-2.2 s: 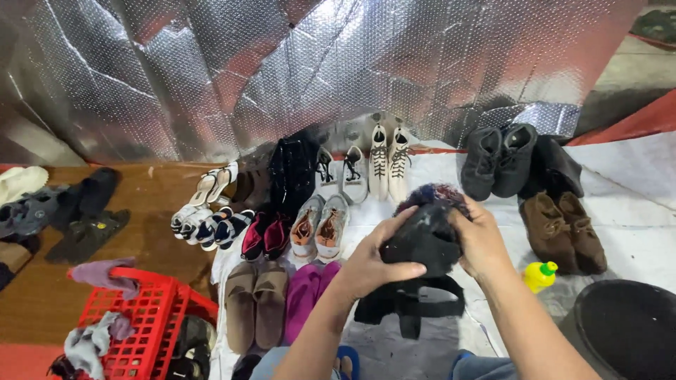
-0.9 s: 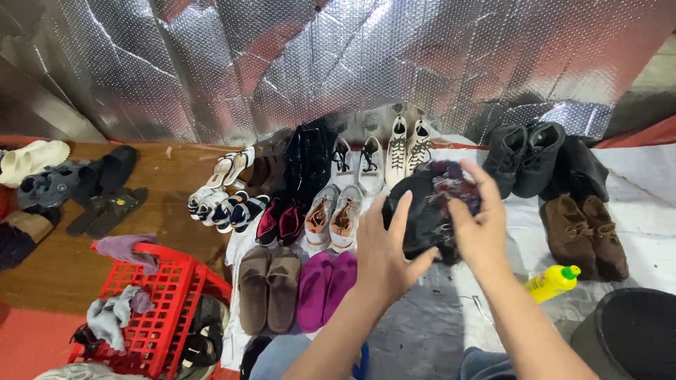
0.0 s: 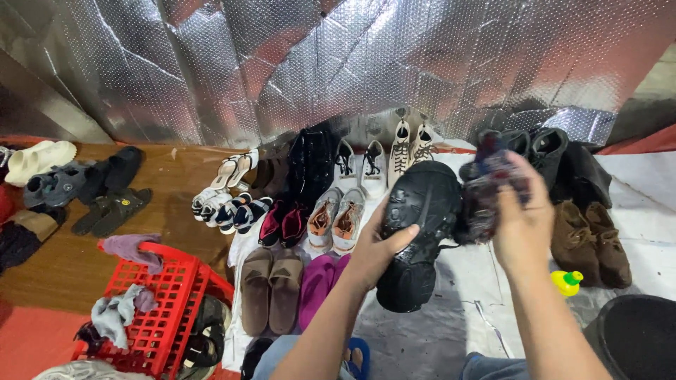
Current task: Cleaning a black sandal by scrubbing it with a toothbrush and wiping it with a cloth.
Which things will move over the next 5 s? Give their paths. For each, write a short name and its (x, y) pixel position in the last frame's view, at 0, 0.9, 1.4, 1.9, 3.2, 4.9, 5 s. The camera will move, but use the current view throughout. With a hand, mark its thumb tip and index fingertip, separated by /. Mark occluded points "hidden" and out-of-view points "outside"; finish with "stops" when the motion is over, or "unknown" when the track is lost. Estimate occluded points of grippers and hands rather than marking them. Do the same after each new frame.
black sandal: (417, 234) (361, 201) (405, 222) (376, 203) (368, 208) (386, 224) (392, 226)
dark patterned cloth: (488, 192) (414, 270) (421, 187) (410, 233) (423, 249) outside outside
left hand: (417, 228)/(405, 190) (352, 188)/(333, 173) (374, 187)/(397, 174) (350, 186)/(349, 171) (359, 197)/(333, 176) (375, 206)/(362, 181) (379, 207)/(365, 184)
right hand: (493, 190)/(503, 158) (436, 250)/(413, 222) (416, 237)/(398, 207) (427, 255)/(399, 257) (430, 237)/(415, 216) outside outside

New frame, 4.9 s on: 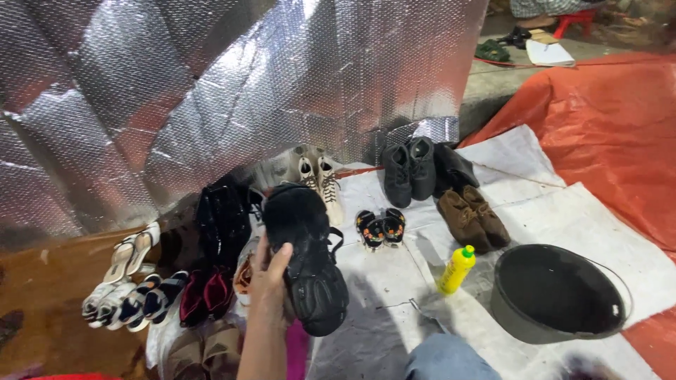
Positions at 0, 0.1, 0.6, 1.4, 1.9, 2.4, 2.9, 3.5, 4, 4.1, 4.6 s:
black sandal: (305, 259) (311, 259) (328, 259) (343, 265) (337, 259) (337, 263) (334, 273) (296, 249) (350, 271) (352, 273) (335, 255)
dark patterned cloth: (583, 369) (557, 339) (356, 225) (375, 235) (508, 313) (517, 284) (299, 213) (325, 260) (366, 226) (368, 227) (369, 222)
left hand: (289, 246)/(272, 225) (293, 246)/(276, 227) (327, 242)/(305, 222) (347, 255)/(323, 232) (337, 247)/(310, 224) (334, 248)/(307, 227) (319, 243)/(295, 226) (287, 233)/(263, 229) (359, 253)/(330, 227) (362, 252)/(332, 227) (324, 239)/(302, 222)
right hand: (621, 348)/(621, 313) (576, 331)/(576, 296) (353, 220)/(352, 198) (373, 203)/(372, 198) (500, 296)/(497, 285) (507, 270)/(511, 260) (319, 221)/(300, 200) (343, 273)/(329, 256) (364, 208)/(359, 192) (374, 204)/(364, 190) (373, 201)/(382, 193)

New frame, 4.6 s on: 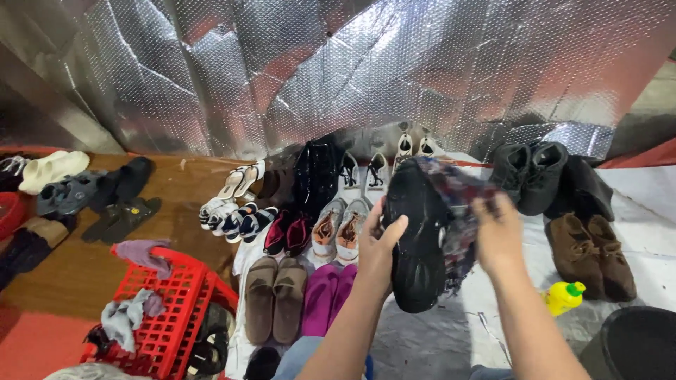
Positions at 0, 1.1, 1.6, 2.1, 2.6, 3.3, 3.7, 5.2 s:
black sandal: (416, 236) (368, 216) (371, 213) (390, 199) (364, 205) (416, 238) (431, 251) (365, 221)
dark patterned cloth: (461, 216) (406, 239) (413, 308) (439, 243) (398, 255) (493, 242) (472, 205) (480, 241)
left hand: (411, 217)/(392, 194) (346, 201)/(328, 197) (341, 201)/(358, 191) (372, 205)/(352, 193) (340, 203)/(371, 194) (397, 217)/(429, 221) (440, 235)/(427, 219) (332, 204)/(367, 194)
right hand: (473, 196)/(486, 191) (428, 250)/(413, 230) (397, 253)/(399, 246) (411, 246)/(437, 240) (385, 269)/(401, 244) (516, 199)/(509, 197) (458, 224)/(466, 222) (531, 199)/(521, 197)

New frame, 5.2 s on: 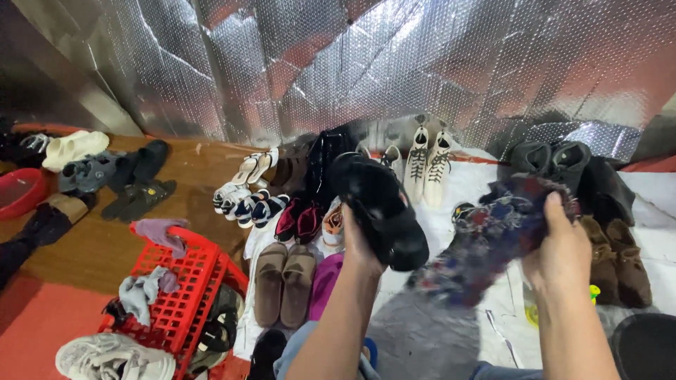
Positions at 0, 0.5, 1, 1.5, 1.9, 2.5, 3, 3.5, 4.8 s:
black sandal: (380, 211) (379, 207) (381, 204) (370, 201) (404, 216) (405, 210) (425, 220) (398, 207) (386, 222)
dark patterned cloth: (496, 237) (406, 274) (413, 235) (467, 260) (458, 225) (444, 221) (446, 280) (424, 252) (436, 329)
left hand: (348, 192)/(383, 184) (357, 193)/(394, 184) (363, 193)/(380, 188) (336, 185)/(375, 176) (366, 188)/(397, 185) (404, 202)/(417, 203) (423, 219)/(422, 216) (399, 201)/(403, 206) (378, 198)/(380, 194)
right hand: (554, 196)/(543, 194) (411, 259)/(421, 264) (419, 267)/(416, 263) (487, 240)/(479, 219) (463, 242)/(449, 232) (441, 243)/(433, 225) (447, 247)/(439, 246) (446, 248)/(422, 231) (429, 250)/(403, 248)

